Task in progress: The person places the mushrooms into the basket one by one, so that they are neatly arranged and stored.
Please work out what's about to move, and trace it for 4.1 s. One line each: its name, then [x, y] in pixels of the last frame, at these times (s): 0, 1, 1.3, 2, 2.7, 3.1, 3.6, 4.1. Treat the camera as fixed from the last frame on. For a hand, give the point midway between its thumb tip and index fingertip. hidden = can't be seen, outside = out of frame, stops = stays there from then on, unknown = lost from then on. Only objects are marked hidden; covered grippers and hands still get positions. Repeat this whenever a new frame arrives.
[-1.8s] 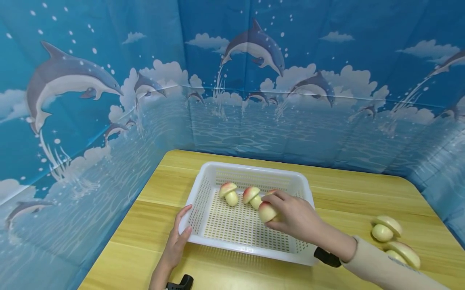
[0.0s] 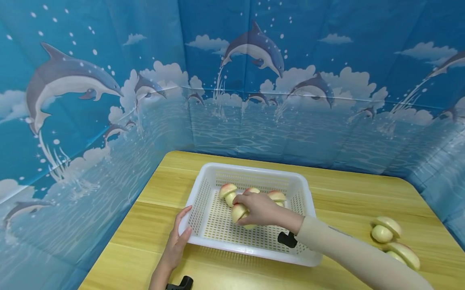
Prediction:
toy mushroom with red-tipped cap: [241, 215] [228, 217] [223, 219] stops
right hand: [242, 215] [229, 218] [225, 219] [222, 219] [222, 219] [223, 218] [228, 216] [240, 207]

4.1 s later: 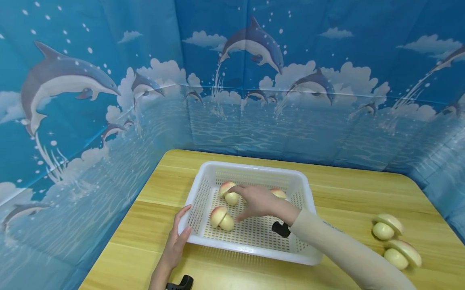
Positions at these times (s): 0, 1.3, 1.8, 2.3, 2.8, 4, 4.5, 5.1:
right hand: [239, 205] [285, 180] [307, 176] [331, 181] [357, 189] [407, 224] [412, 240] [408, 246]

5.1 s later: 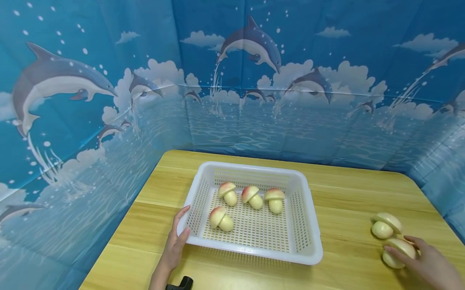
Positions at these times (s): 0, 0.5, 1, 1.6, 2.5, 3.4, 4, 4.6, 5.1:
toy mushroom with red-tipped cap: [399, 253] [399, 253] [399, 254] [401, 248] [387, 226] [361, 208] [347, 202] [335, 195] [325, 189]
right hand: [407, 245] [409, 249] [410, 249] [410, 241] [396, 215] [366, 200] [352, 195] [340, 187] [330, 182]

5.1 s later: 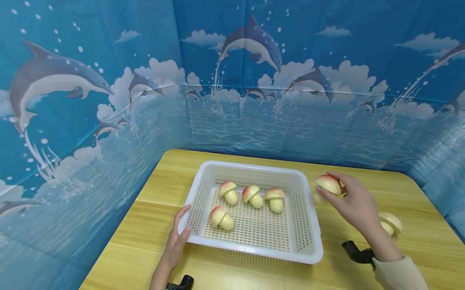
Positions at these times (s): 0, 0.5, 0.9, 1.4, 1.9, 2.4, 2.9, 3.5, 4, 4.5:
toy mushroom with red-tipped cap: [326, 188] [316, 184] [304, 184] [292, 189] [280, 193] [270, 198] [260, 206] [253, 216] [250, 220] [248, 221]
right hand: [330, 182] [318, 180] [305, 181] [293, 185] [280, 192] [271, 197] [262, 205] [255, 213] [251, 217] [248, 220]

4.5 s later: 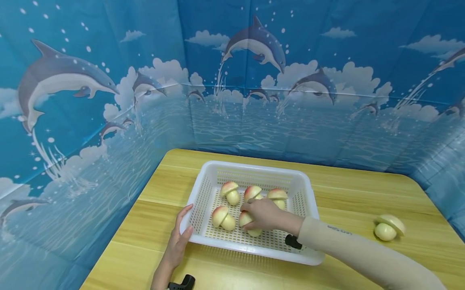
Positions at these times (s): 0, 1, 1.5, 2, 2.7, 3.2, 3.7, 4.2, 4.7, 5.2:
right hand: [249, 221] [252, 219] [264, 201] [303, 178] [370, 192] [395, 208] [399, 217] [396, 221] [391, 218] [392, 218]

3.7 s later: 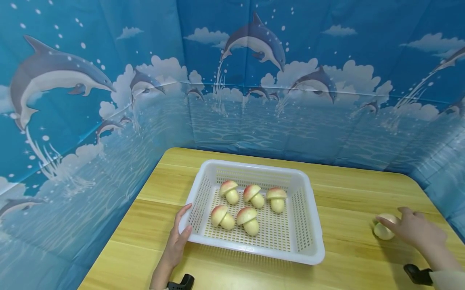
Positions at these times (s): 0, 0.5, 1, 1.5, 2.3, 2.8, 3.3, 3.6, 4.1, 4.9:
toy mushroom with red-tipped cap: [386, 226] [385, 226] [384, 225] [385, 224] [380, 206] [363, 198] [349, 196] [342, 194] [333, 196] [312, 198]
right hand: [398, 217] [395, 220] [391, 218] [391, 217] [383, 202] [364, 193] [349, 191] [342, 190] [334, 192] [313, 197]

